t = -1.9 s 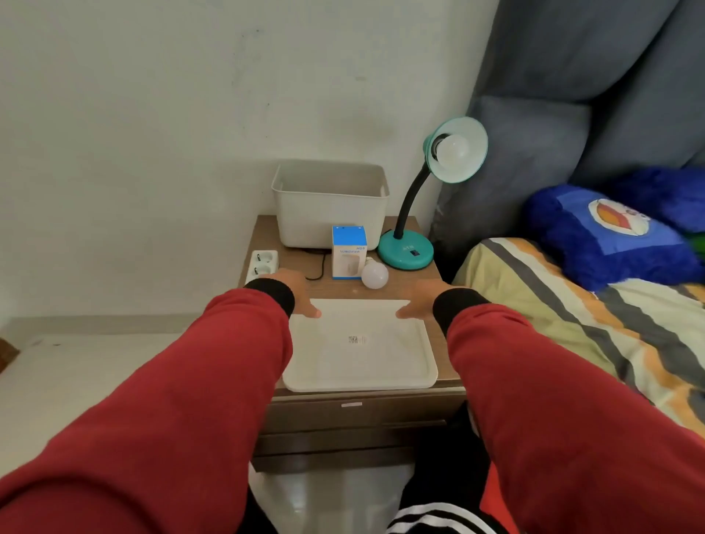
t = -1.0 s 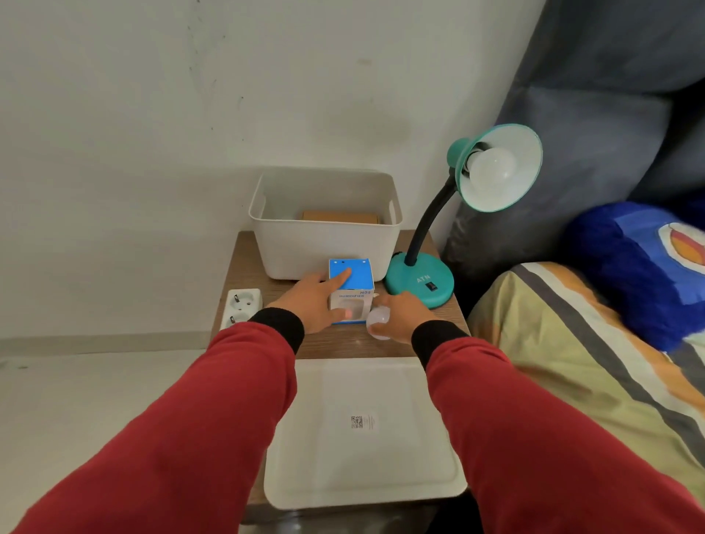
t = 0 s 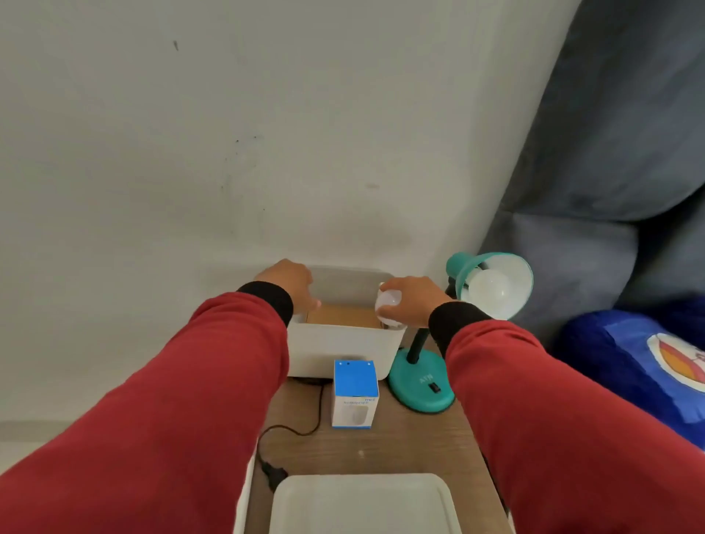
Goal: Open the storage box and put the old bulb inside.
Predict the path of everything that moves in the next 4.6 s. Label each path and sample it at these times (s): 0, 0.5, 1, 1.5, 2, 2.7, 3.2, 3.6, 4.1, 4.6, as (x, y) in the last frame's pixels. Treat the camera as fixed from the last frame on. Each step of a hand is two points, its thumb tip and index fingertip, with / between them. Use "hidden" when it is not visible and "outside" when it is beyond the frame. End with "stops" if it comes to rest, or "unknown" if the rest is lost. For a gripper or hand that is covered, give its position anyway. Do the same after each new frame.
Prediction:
white light bulb: (389, 306) (359, 309) (338, 312) (338, 312) (338, 312) (338, 312) hidden hidden hidden hidden
white storage box lid: (363, 517) (363, 517) (363, 517) (363, 517) (363, 517) outside (357, 387) (337, 295) stops
left hand: (320, 298)/(309, 275) (319, 307)/(307, 295) (318, 302)/(306, 290) (301, 367)/(285, 337) outside/(285, 503) outside/(283, 533) (309, 474)/(264, 386) (295, 331)/(258, 281) (302, 303)/(271, 275) (303, 306)/(272, 281)
right hand: (379, 306)/(379, 285) (353, 311)/(356, 297) (357, 307)/(368, 293) (394, 375)/(406, 357) outside/(429, 513) outside (410, 440)/(442, 381) (375, 318)/(407, 285) (368, 296)/(392, 277) (367, 298)/(388, 285)

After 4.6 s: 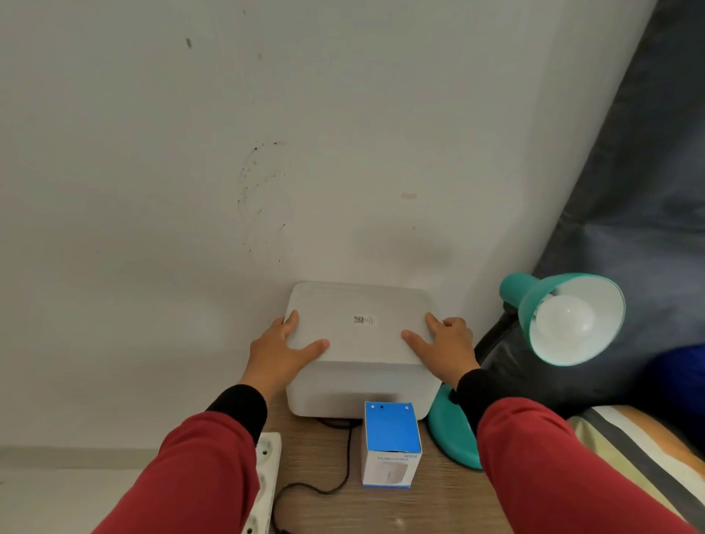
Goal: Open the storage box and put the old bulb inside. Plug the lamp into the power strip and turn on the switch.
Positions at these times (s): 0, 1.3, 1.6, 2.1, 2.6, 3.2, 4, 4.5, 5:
black lamp plug with cord: outside outside outside (296, 516) (260, 502) (242, 533) (245, 523) stops
left hand: (328, 339)/(293, 308) outside/(200, 521) outside outside/(215, 504) outside/(215, 506) outside/(212, 504) stops
right hand: (404, 329)/(428, 312) (331, 525)/(349, 495) outside/(308, 519) (298, 521)/(303, 510) (256, 502)/(259, 483) (228, 530)/(256, 518) (228, 529)/(246, 469) (222, 530)/(236, 490) (226, 525)/(235, 502)

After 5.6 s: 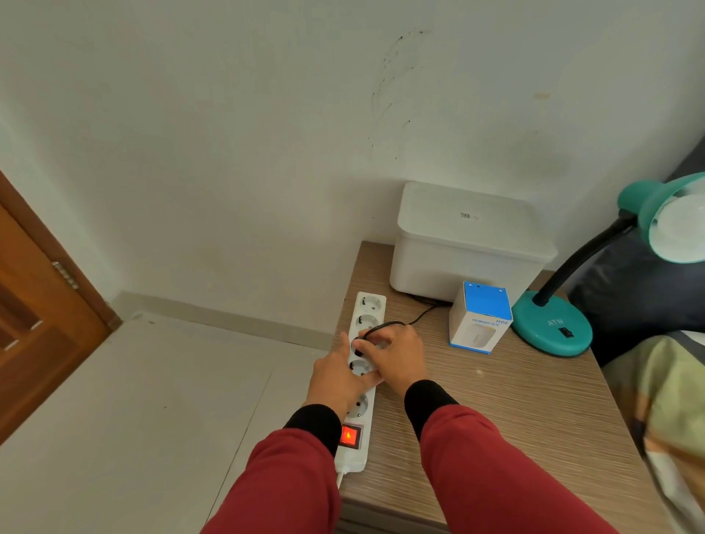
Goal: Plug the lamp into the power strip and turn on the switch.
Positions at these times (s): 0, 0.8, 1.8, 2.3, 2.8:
left hand: (384, 365)/(342, 327) (376, 347)/(354, 339) (570, 313)/(548, 300) (560, 348)/(546, 312) (546, 351)/(544, 314)
right hand: (353, 339)/(360, 335) (431, 345)/(435, 333) (615, 329)/(618, 318) (580, 344)/(567, 318) (572, 350)/(566, 322)

